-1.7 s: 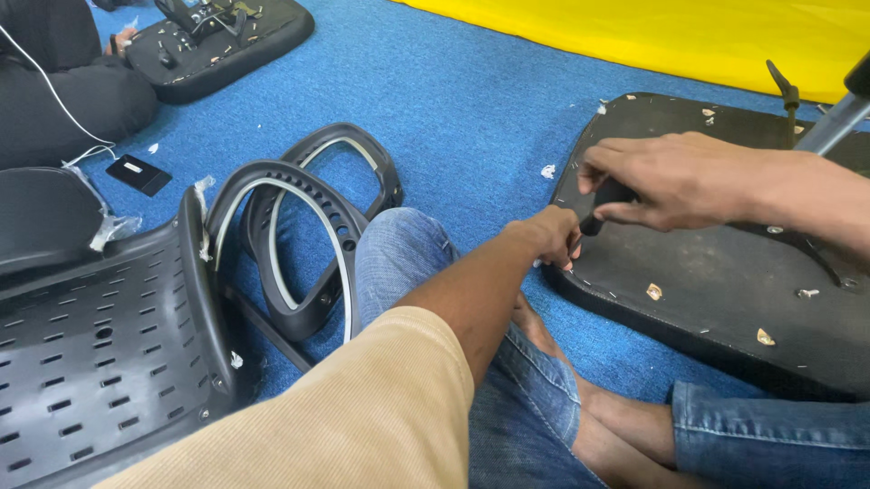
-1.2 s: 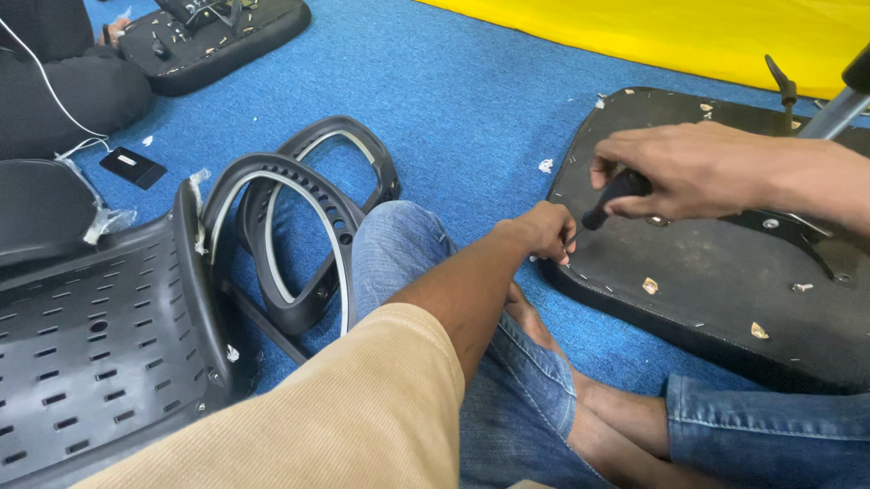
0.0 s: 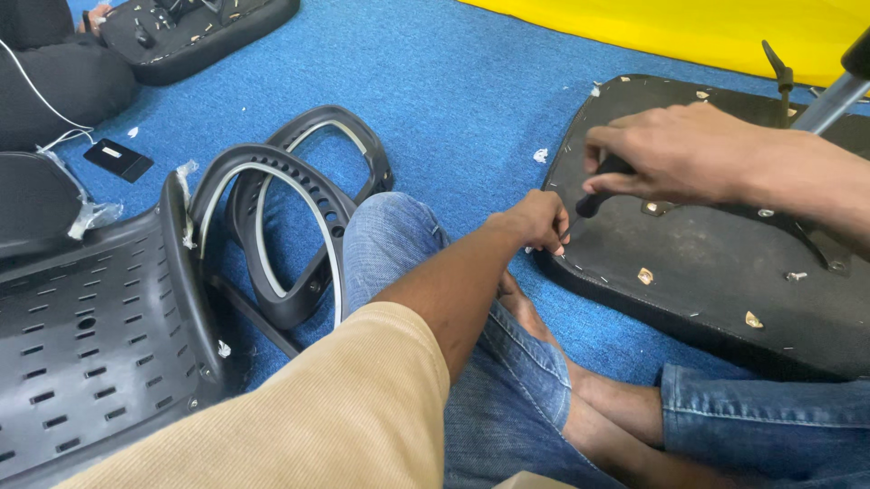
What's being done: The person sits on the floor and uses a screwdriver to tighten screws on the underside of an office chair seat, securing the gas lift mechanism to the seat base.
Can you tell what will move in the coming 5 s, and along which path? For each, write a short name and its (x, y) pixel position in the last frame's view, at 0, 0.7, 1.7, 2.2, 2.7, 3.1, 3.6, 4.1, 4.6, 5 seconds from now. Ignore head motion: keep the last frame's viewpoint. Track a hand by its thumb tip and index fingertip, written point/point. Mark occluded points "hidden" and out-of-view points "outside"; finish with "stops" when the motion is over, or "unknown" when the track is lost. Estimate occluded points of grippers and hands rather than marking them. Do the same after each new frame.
black-handled screwdriver: (595, 196) (590, 199) (603, 203) (585, 206) (604, 218) (632, 226) (848, 223) (832, 257) (839, 251) outside
left hand: (557, 253)/(558, 243) (563, 252)/(562, 243) (566, 256)/(566, 246) (568, 255)/(571, 245) (567, 263)/(567, 252) (567, 262)/(571, 251) (566, 261)/(573, 255) (614, 265)/(619, 249) (704, 286)/(710, 283) (734, 303)/(748, 277)
right hand: (590, 195)/(609, 169) (566, 177)/(603, 148) (596, 192)/(621, 156) (581, 212)/(578, 174) (633, 223)/(635, 195) (643, 239)/(673, 216) outside (864, 271)/(860, 246) (867, 268)/(869, 245) outside

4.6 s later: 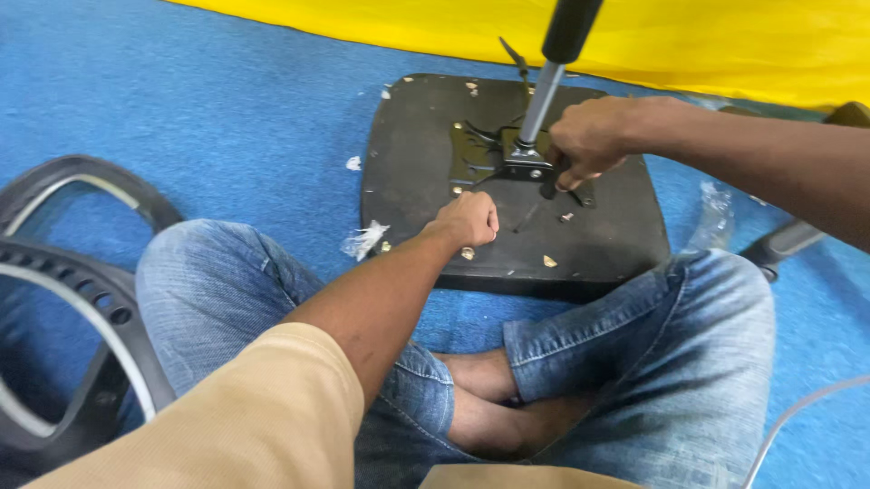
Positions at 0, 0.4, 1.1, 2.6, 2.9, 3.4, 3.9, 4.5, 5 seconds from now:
black-handled screwdriver: (551, 185) (585, 196) (571, 211) (562, 217) (558, 213) (632, 197) (650, 185) (640, 176) (640, 182)
small metal screw: (567, 217) (567, 217) (545, 237) (470, 198) (477, 190) (565, 193) (574, 202) (584, 213) (596, 216)
left hand: (487, 234)/(491, 231) (513, 242)/(517, 219) (541, 238)/(541, 239) (461, 197)/(462, 194) (475, 195)/(472, 192) (571, 199)/(571, 187) (564, 201)/(568, 192) (585, 220)/(587, 204) (592, 222)/(595, 209)
right hand: (565, 193)/(566, 176) (599, 209)/(597, 190) (585, 224)/(609, 200) (581, 221)/(591, 205) (577, 215)/(583, 204) (640, 211)/(663, 189) (660, 199)/(680, 179) (647, 184)/(676, 170) (642, 185)/(689, 182)

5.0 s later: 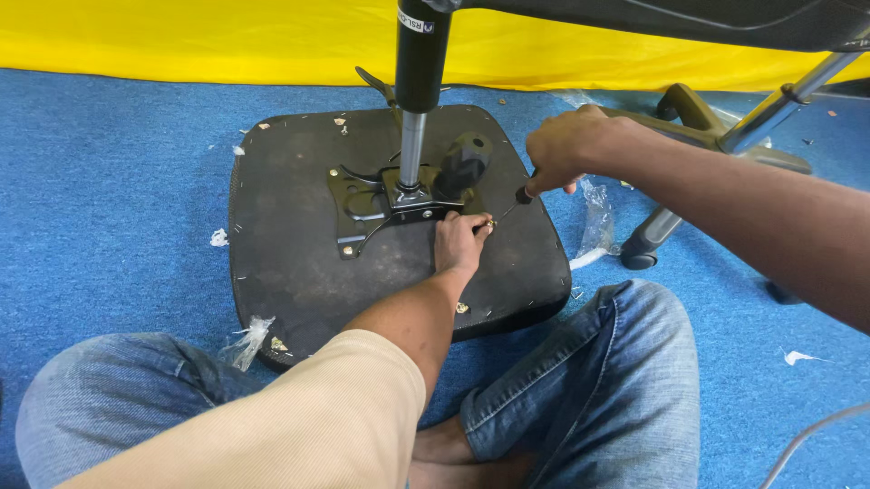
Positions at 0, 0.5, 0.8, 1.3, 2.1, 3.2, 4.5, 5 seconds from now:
black-handled screwdriver: (525, 194) (520, 193) (518, 194) (519, 189) (525, 178) (551, 188) stops
right hand: (528, 198)/(567, 190) (525, 195)/(562, 189) (524, 195)/(556, 188) (527, 189)/(564, 180) (525, 164)/(548, 162) (546, 178)/(568, 175) stops

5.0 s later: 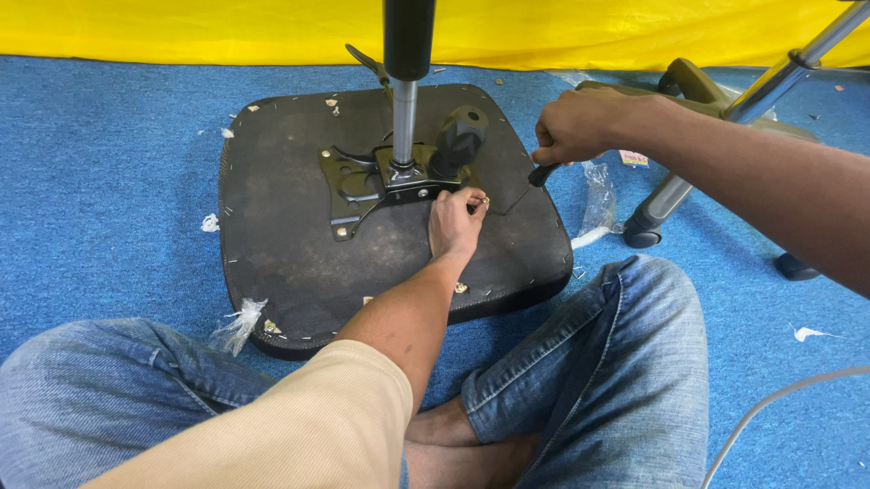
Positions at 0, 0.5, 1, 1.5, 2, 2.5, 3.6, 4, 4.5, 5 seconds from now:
black-handled screwdriver: (541, 173) (545, 169) (530, 158) (533, 158) (528, 166) (540, 152) (509, 153) (512, 149) (508, 157) (508, 161)
right hand: (539, 161)/(567, 157) (541, 159)/(562, 152) (535, 154)/(550, 135) (531, 142)/(561, 142) (523, 160)/(549, 124) (553, 156)/(554, 138) (509, 150)/(528, 124) (531, 157)/(519, 118) (502, 167)/(515, 107) (494, 135)/(534, 134)

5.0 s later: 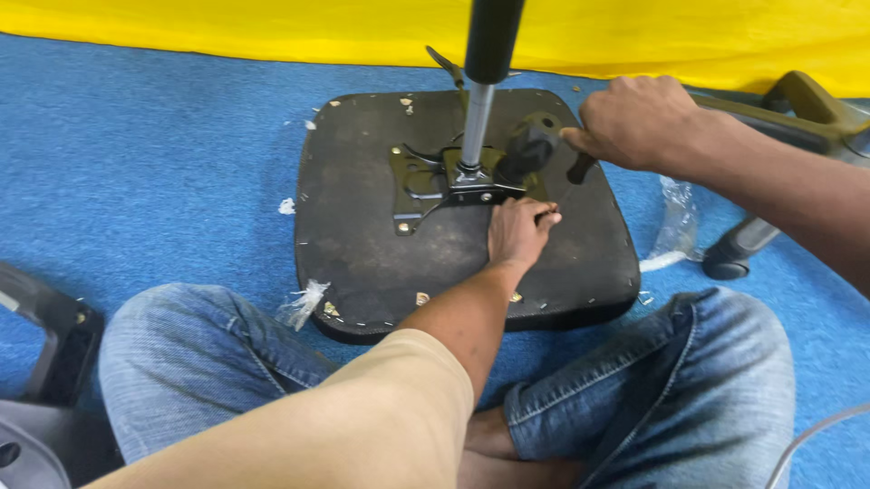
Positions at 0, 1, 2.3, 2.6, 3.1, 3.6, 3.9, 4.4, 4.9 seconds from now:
black-handled screwdriver: (580, 167) (589, 163) (599, 162) (598, 155) (605, 160) (602, 165) (613, 165) (581, 158) (588, 157)
small metal screw: (555, 209) (549, 210) (550, 198) stops
left hand: (560, 217)/(555, 208) (551, 216)/(552, 207) (553, 199)/(554, 192) stops
right hand: (567, 140)/(611, 140) (577, 130)/(620, 147) (625, 175)/(606, 138) (627, 164)/(593, 132) (642, 156)/(603, 149) (665, 140)/(611, 155) (634, 179)/(610, 144) (608, 171)/(594, 138) (580, 149)/(599, 129)

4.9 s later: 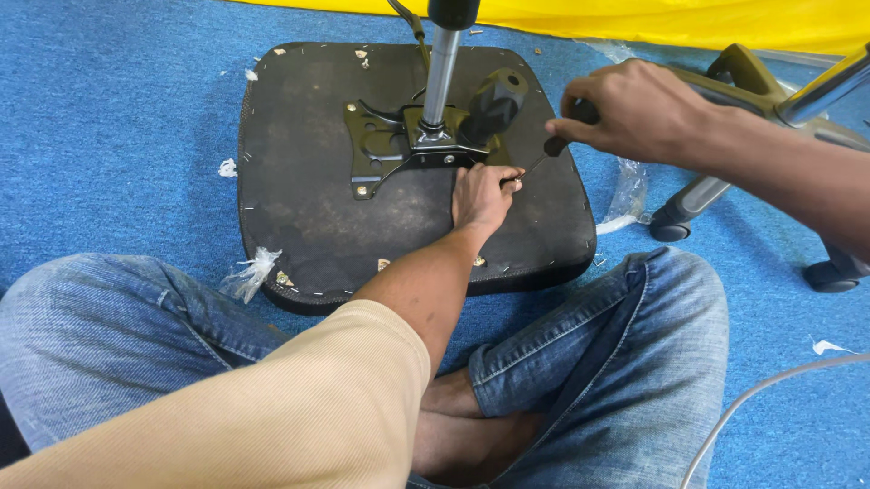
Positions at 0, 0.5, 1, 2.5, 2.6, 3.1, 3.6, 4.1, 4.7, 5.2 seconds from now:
black-handled screwdriver: (559, 143) (593, 159) (578, 152) (584, 162) (586, 165) (603, 158) (600, 162) (607, 162) (594, 173) (587, 163)
right hand: (551, 133)/(571, 113) (617, 178)/(595, 144) (592, 158)/(593, 138) (589, 180)/(594, 148) (604, 187)/(593, 152) (627, 169)/(624, 141) (613, 138)/(649, 172) (616, 174)/(617, 146) (611, 185)/(625, 169) (588, 176)/(614, 134)

